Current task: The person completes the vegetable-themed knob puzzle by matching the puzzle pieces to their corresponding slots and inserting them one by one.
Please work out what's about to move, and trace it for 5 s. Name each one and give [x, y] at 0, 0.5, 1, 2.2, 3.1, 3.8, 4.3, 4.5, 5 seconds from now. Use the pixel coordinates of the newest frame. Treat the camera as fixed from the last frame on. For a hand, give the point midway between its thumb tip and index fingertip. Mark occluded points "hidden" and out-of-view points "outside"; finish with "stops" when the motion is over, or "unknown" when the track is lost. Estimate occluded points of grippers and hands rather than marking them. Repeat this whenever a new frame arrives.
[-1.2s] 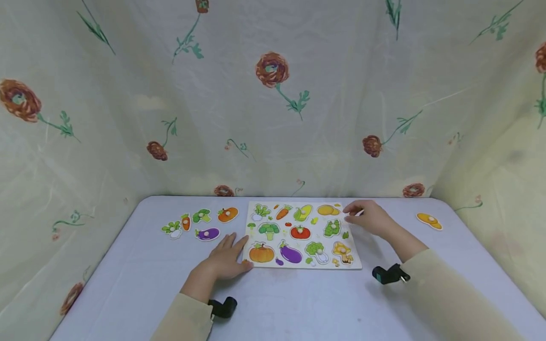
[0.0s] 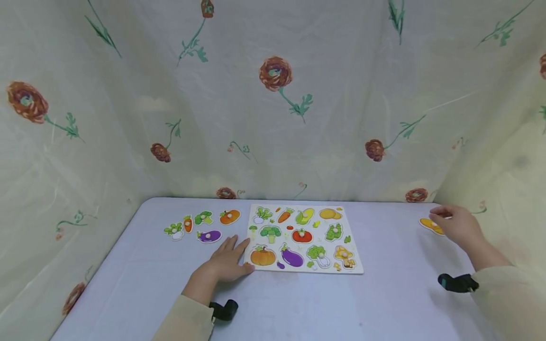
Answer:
yellow potato puzzle piece: [433, 226] [433, 226] [430, 225] [410, 223] [360, 214] [330, 214] stops
right hand: [429, 211] [431, 217] [430, 220] [410, 217] [364, 209] [337, 208] [335, 209] [335, 209] [341, 206]

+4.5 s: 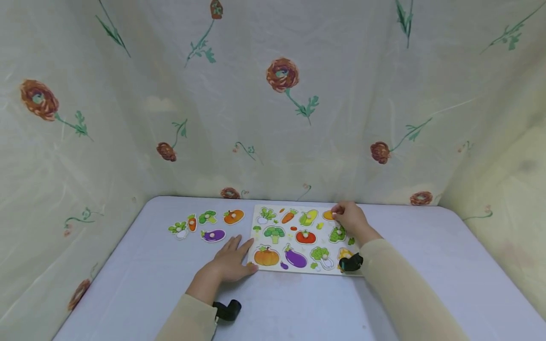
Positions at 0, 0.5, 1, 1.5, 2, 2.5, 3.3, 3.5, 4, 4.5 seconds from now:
right hand: [338, 211] [345, 208] [355, 225] [364, 241] [365, 251] stops

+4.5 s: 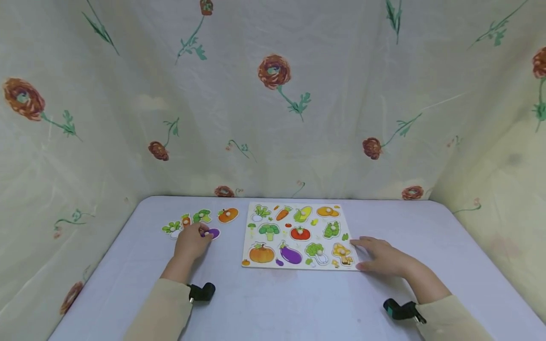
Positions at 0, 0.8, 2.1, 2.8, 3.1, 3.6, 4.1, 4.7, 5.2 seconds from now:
purple eggplant puzzle piece: [209, 233] [213, 233] [278, 249] [290, 256] stops
left hand: [224, 229] [228, 228] [288, 242] [300, 249] [301, 249] [301, 249] [301, 248] [288, 242] [262, 223]

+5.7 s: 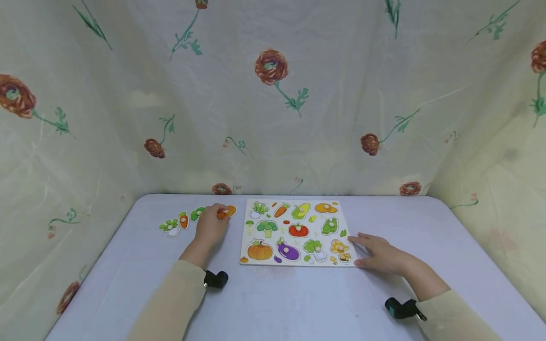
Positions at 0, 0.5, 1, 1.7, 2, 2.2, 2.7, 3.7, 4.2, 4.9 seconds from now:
orange pumpkin puzzle piece: [226, 212] [226, 211] [227, 212] [231, 215] [232, 215] [231, 214] [240, 225] [259, 251] stops
left hand: [243, 210] [242, 207] [242, 208] [245, 211] [245, 210] [244, 210] [253, 221] [271, 244] stops

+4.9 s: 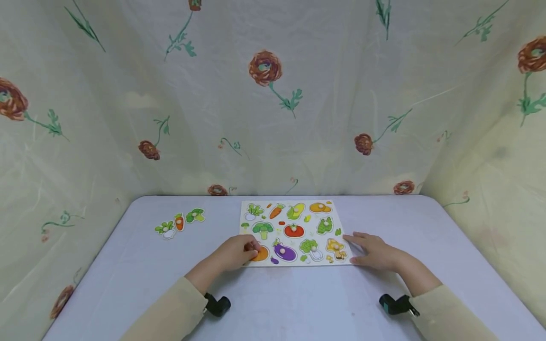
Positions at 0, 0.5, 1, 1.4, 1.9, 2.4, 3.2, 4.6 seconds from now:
green broccoli puzzle piece: [195, 215] [195, 215] [195, 215] [195, 215] [196, 215] [199, 215] [213, 219] [258, 225]
left hand: [270, 246] [257, 231] [228, 209] [214, 207] [211, 211] [214, 211] [227, 214] [270, 221]

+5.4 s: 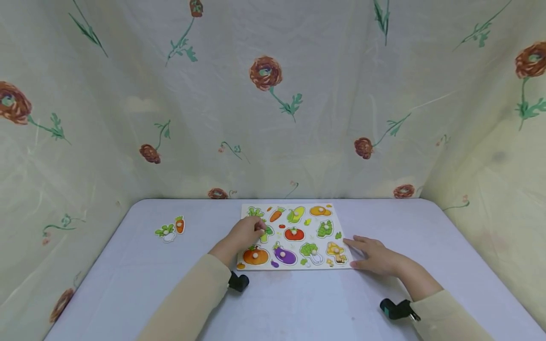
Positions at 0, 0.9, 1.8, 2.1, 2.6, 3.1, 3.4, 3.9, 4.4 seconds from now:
orange carrot puzzle piece: [180, 225] [180, 225] [180, 225] [180, 225] [180, 225] [180, 225] [180, 224] [181, 225] [191, 224]
left hand: [276, 227] [274, 227] [234, 216] [215, 215] [198, 218] [198, 220] [198, 221] [199, 221] [208, 220]

